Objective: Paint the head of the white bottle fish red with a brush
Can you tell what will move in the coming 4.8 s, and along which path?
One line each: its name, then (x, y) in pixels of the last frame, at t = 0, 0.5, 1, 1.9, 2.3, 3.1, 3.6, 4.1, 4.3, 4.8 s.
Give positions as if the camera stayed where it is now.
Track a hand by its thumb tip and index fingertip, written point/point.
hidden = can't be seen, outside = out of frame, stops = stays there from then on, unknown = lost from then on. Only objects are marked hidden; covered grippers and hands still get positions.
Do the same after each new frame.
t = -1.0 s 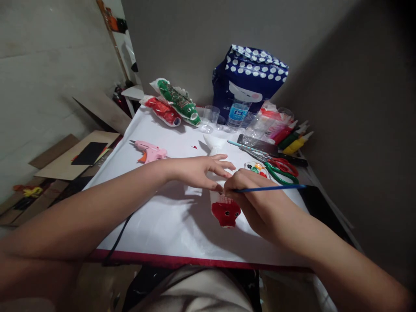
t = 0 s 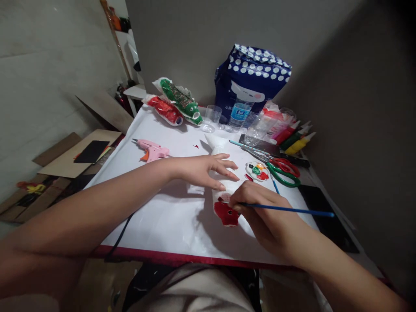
blue-handled paintbrush: (276, 208) (267, 206) (268, 225) (252, 254) (265, 205) (250, 186) (249, 192) (255, 196) (267, 195) (264, 203)
right hand: (242, 206)/(236, 217) (237, 202)/(233, 215) (241, 214)/(231, 224) (238, 227)/(225, 236) (236, 201)/(231, 210) (224, 194)/(222, 208) (232, 195)/(228, 210) (231, 198)/(229, 213) (233, 198)/(227, 213) (236, 197)/(230, 212)

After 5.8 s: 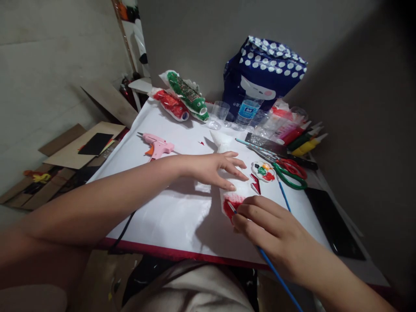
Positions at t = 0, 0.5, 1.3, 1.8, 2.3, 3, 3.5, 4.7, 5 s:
blue-handled paintbrush: (265, 257) (280, 257) (306, 251) (321, 231) (322, 225) (321, 221) (309, 200) (299, 193) (299, 194)
left hand: (232, 191)/(246, 181) (232, 191)/(247, 182) (232, 191)/(247, 183) (232, 193)/(247, 182) (226, 194)/(242, 183) (233, 190)/(242, 184) (243, 183)/(238, 182) (239, 183)/(242, 161) (239, 183)/(242, 160)
right hand: (247, 224)/(236, 234) (250, 222)/(237, 233) (256, 216)/(247, 226) (268, 217)/(261, 221) (269, 216)/(261, 220) (269, 210)/(263, 218) (278, 193)/(271, 201) (278, 188)/(272, 196) (277, 189)/(273, 197)

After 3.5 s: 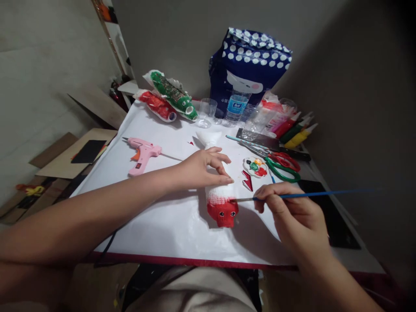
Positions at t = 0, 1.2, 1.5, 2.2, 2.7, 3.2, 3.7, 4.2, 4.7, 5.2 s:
blue-handled paintbrush: (296, 196) (311, 182) (313, 184) (321, 202) (276, 280) (346, 263) (306, 225) (294, 216) (299, 218) (299, 218)
left hand: (230, 182)/(226, 181) (227, 183)/(230, 159) (227, 183)/(231, 158) (228, 184)/(231, 163) (231, 185)/(232, 172) (231, 177)/(232, 173) (227, 174)/(234, 161) (224, 181)/(236, 149) (220, 170)/(230, 139) (216, 165)/(221, 134)
right hand: (264, 191)/(258, 200) (265, 185)/(260, 194) (265, 187)/(261, 195) (264, 197)/(260, 203) (234, 239)/(219, 240) (269, 210)/(256, 206) (289, 208)/(271, 199) (287, 198)/(274, 189) (291, 193)/(282, 188) (288, 170)/(292, 168)

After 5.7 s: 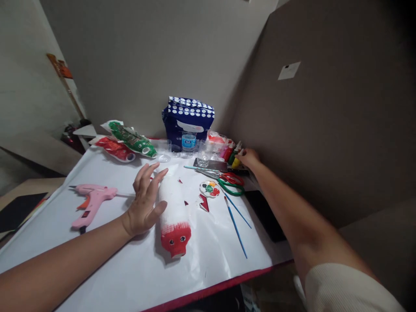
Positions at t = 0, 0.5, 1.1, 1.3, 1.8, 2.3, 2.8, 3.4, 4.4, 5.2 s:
yellow paint bottle: (237, 161) (237, 160) (213, 191) (193, 227) (182, 247) (182, 302) (177, 279) (171, 284) (146, 224) (230, 167)
white nozzle cap: hidden hidden (227, 170) (211, 201) (211, 239) hidden hidden (213, 276) hidden (197, 202)
left hand: (167, 202)/(168, 171) (164, 196)/(166, 170) (165, 196)/(175, 196) (186, 232)/(197, 207) (177, 258)/(184, 259) outside (181, 300)/(186, 295) outside/(176, 306) (162, 211)/(178, 188) unknown
right hand: (235, 155)/(239, 153) (236, 153)/(240, 150) (215, 177)/(220, 179) (195, 213)/(206, 213) (184, 266)/(200, 249) outside/(195, 308) (207, 300)/(194, 282) (221, 304)/(199, 302) (152, 286)/(159, 225) (231, 163)/(231, 164)

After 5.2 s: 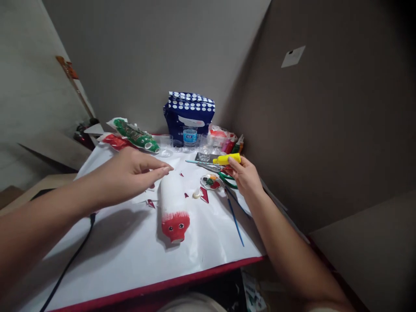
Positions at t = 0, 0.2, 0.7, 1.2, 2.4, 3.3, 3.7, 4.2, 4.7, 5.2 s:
yellow paint bottle: (228, 159) (227, 163) (227, 164) (243, 156) (225, 164) (215, 168) stops
right hand: (228, 155)/(229, 157) (225, 158)/(228, 161) (222, 162)/(227, 162) (246, 148)/(244, 155) (222, 159)/(226, 162) (211, 168)/(215, 166) stops

